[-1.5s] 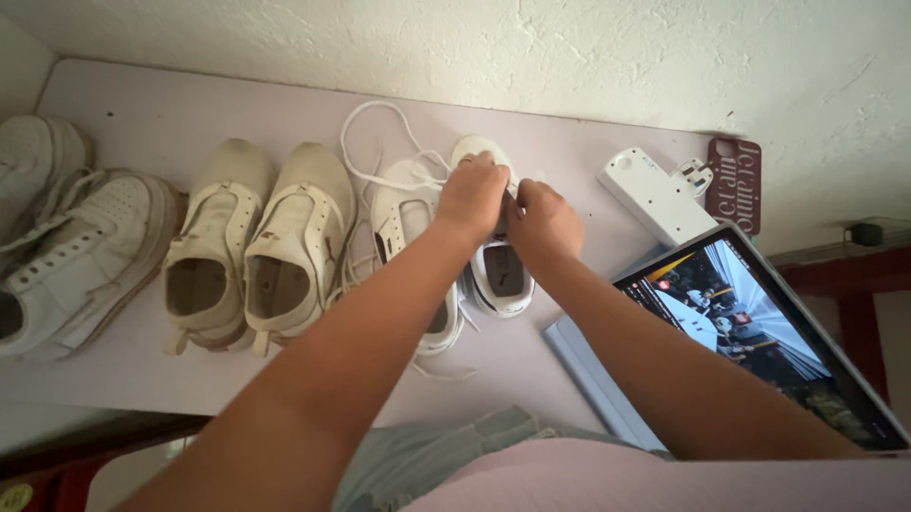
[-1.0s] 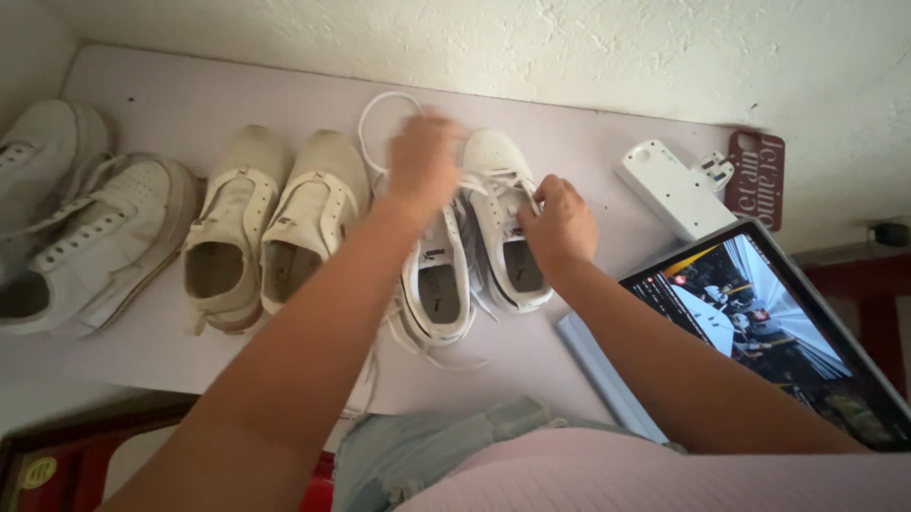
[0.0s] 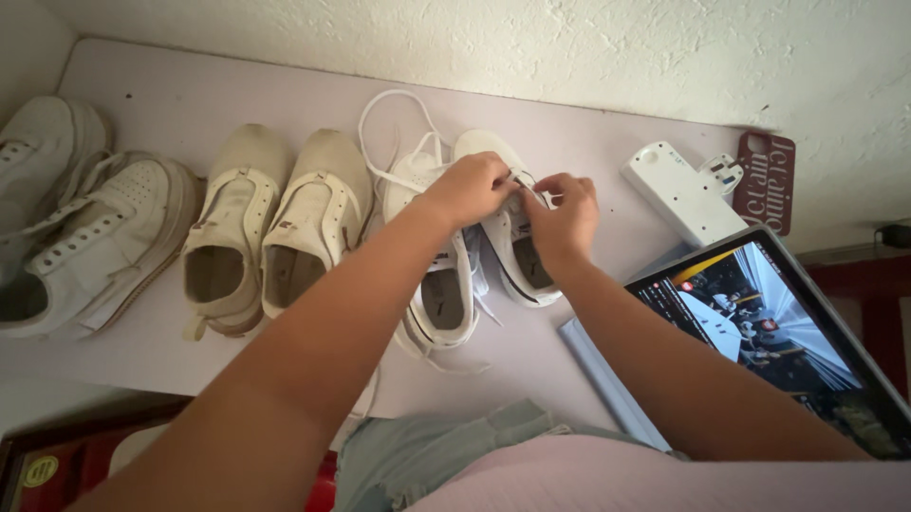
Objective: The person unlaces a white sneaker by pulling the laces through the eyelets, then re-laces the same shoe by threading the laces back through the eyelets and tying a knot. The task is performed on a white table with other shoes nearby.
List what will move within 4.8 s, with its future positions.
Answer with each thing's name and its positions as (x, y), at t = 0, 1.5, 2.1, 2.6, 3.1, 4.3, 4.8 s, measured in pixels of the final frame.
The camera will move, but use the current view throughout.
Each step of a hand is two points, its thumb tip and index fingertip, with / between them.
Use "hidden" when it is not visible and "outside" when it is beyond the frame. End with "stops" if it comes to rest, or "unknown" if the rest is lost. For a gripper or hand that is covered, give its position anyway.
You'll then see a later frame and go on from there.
white sneaker with dark insole: (510, 220) (525, 211) (522, 209) (518, 225) (489, 216) (500, 221) (503, 216)
white shoelace: (406, 154) (425, 148) (430, 148) (451, 153) (494, 167) (517, 180) (497, 174)
left hand: (513, 183)/(502, 182) (487, 149)/(484, 141) (510, 202)/(495, 170) (506, 202)/(489, 183) (477, 199)/(457, 174) (486, 204)/(459, 169) (489, 197)/(467, 165)
right hand: (527, 194)/(543, 193) (550, 185)/(558, 188) (534, 168)/(539, 159) (531, 188)/(524, 173) (599, 147)/(599, 137) (578, 169)/(566, 133) (511, 185)/(511, 179)

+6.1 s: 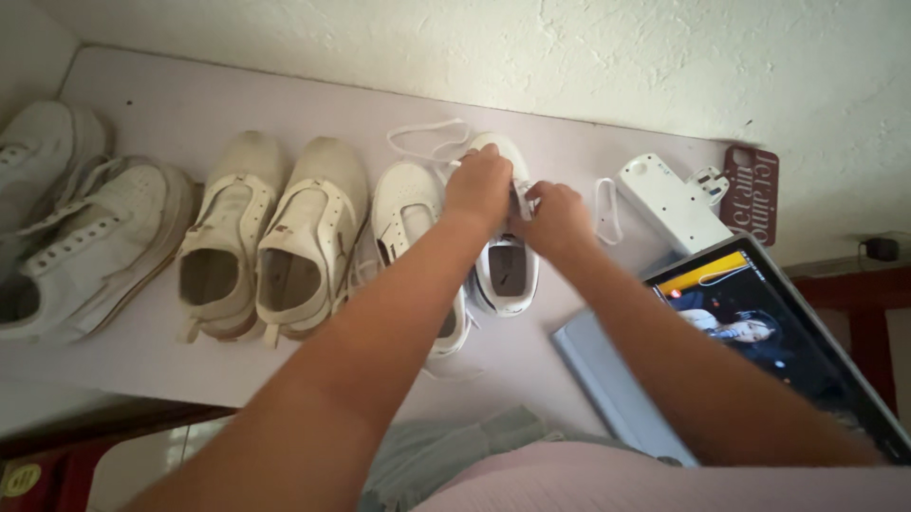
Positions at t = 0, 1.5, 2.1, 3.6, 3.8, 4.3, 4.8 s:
white sneaker with dark insole: (500, 225) (524, 232) (523, 242) (521, 236) (523, 236) (520, 232) (513, 232)
white shoelace: (498, 174) (476, 171) (463, 166) (468, 175) (452, 165) (476, 174) (446, 156)
left hand: (498, 185)/(503, 182) (443, 158)/(441, 153) (519, 192)/(520, 198) (483, 160)/(496, 152) (523, 195)/(522, 198) (479, 153)/(479, 147) (492, 173)/(500, 173)
right hand: (516, 216)/(530, 199) (545, 205)/(543, 203) (530, 200)/(539, 208) (537, 205)/(549, 208) (535, 203)/(560, 194) (542, 206)/(569, 193) (529, 203)/(549, 192)

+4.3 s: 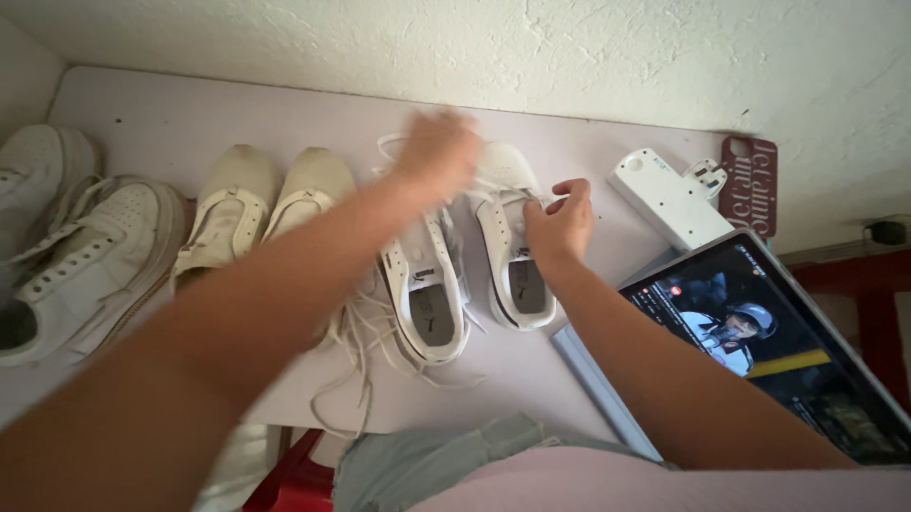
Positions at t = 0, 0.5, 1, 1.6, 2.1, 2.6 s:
white shoelace: (463, 178) (430, 161) (428, 165) (433, 159) (444, 157) (434, 153)
left hand: (464, 157)/(463, 150) (479, 175)/(487, 176) (505, 188)/(504, 190) (494, 203)/(496, 193) (477, 194)/(475, 186) (490, 184)/(463, 166)
right hand: (531, 206)/(558, 192) (518, 204)/(538, 192) (518, 199)/(528, 195) (523, 196)/(524, 195) (531, 193)/(535, 196) (514, 195)/(508, 178)

